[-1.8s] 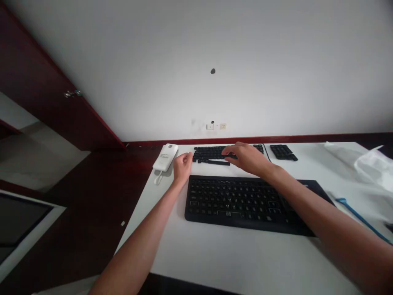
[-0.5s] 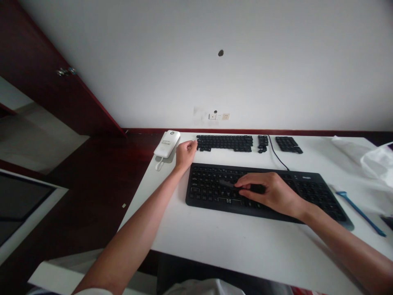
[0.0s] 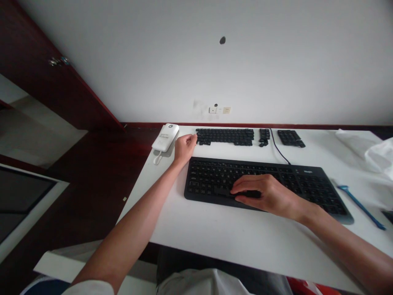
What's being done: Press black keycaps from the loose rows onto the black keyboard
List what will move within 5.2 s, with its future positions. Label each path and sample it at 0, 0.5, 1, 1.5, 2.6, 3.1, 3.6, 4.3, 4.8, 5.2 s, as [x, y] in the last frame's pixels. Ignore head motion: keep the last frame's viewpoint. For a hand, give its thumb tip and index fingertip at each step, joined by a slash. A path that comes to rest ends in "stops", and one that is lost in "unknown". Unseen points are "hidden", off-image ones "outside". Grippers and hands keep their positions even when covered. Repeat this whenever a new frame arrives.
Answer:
long black spacebar keycap: [233, 193] [231, 195] [232, 196] [234, 193] [234, 196] [241, 184] [244, 169] [248, 163] [249, 175] [248, 176]
left hand: [196, 135]/[194, 147] [197, 134]/[194, 147] [198, 135]/[194, 147] [200, 136]/[196, 148] [200, 137]/[196, 149] [200, 137]/[196, 149] [200, 137]/[196, 149] [237, 163]/[238, 154] [244, 175]/[244, 165] [243, 174]/[242, 166]
right hand: [238, 198]/[230, 196] [236, 199]/[229, 198] [235, 200]/[228, 199] [236, 197]/[230, 194] [236, 200]/[230, 200] [240, 189]/[232, 182] [246, 171]/[237, 166] [256, 165]/[248, 164] [257, 176]/[244, 175] [255, 175]/[244, 176]

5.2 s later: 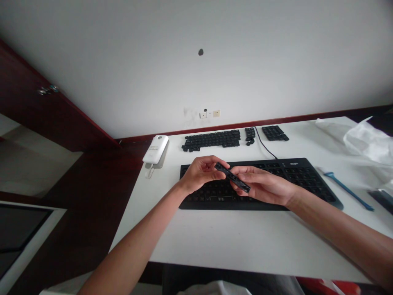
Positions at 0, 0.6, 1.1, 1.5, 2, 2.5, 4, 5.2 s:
long black spacebar keycap: [233, 178] [233, 178] [231, 177] [230, 180] [230, 175] [229, 175] [231, 202] [228, 201]
left hand: [227, 177]/[227, 168] [225, 176]/[225, 168] [223, 176]/[223, 167] [223, 177]/[223, 169] [221, 174]/[220, 167] [219, 175]/[218, 171] [214, 201]/[218, 198] [216, 216]/[222, 199]
right hand: [239, 176]/[229, 178] [243, 179]/[231, 180] [246, 181]/[228, 177] [243, 185]/[227, 179] [244, 176]/[227, 174] [232, 183]/[226, 176] [235, 201]/[227, 201] [234, 184]/[228, 185]

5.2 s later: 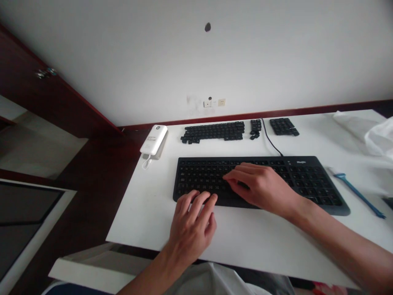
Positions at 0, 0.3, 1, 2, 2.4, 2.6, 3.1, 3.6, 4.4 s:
small black keycap: [184, 142] [184, 142] [184, 142] [184, 142] [183, 143] [182, 144] [176, 176] [179, 194] [179, 195]
left hand: [210, 212]/[217, 196] [222, 216]/[227, 196] [219, 219]/[225, 196] [177, 139]/[181, 130] [179, 147]/[185, 140] [182, 147]/[186, 145] [173, 177]/[173, 177] [176, 197]/[180, 195] [174, 199]/[182, 196]
right hand: [231, 181]/[226, 182] [233, 167]/[228, 167] [232, 169]/[225, 168] [230, 169]/[226, 170] stops

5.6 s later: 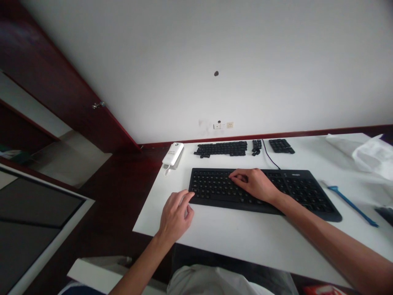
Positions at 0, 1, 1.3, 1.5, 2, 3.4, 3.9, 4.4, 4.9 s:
small black keycap: [202, 157] [202, 157] [202, 157] [202, 157] [201, 157] [195, 194] [195, 195] stops
left hand: [185, 206]/[194, 193] [187, 205]/[195, 195] [190, 184]/[196, 182] [195, 161]/[198, 159] [201, 158]/[203, 159] [194, 196]/[198, 193] [195, 196]/[201, 195] [196, 196]/[202, 195] [198, 194]/[200, 199]
right hand: [233, 178]/[231, 180] [234, 178]/[230, 180] [239, 170]/[237, 172] [249, 162]/[246, 162] [247, 162]/[245, 162] stops

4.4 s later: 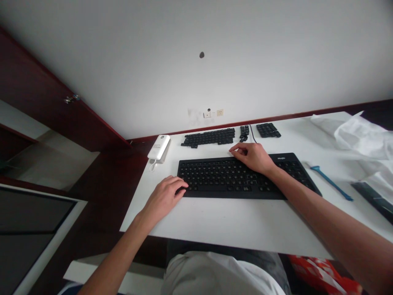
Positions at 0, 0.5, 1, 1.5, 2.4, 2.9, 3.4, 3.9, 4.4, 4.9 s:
left hand: [183, 190]/[188, 188] [185, 188]/[187, 192] [184, 187]/[187, 193] [184, 188]/[187, 192] [187, 200]/[187, 187] [187, 200]/[186, 189] [183, 160]/[186, 156] [193, 151]/[197, 146] [194, 153]/[197, 149] [190, 154]/[194, 149]

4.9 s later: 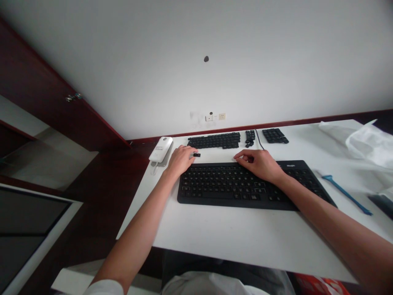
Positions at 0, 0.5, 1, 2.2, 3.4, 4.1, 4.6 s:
small black keycap: [195, 155] [195, 156] [191, 185] [196, 196] [201, 199] hidden hidden
left hand: [194, 158]/[198, 153] [195, 158]/[197, 155] [192, 187]/[194, 183] [194, 196]/[197, 196] [214, 163]/[218, 156] [230, 186]/[234, 173] [224, 175]/[230, 175]

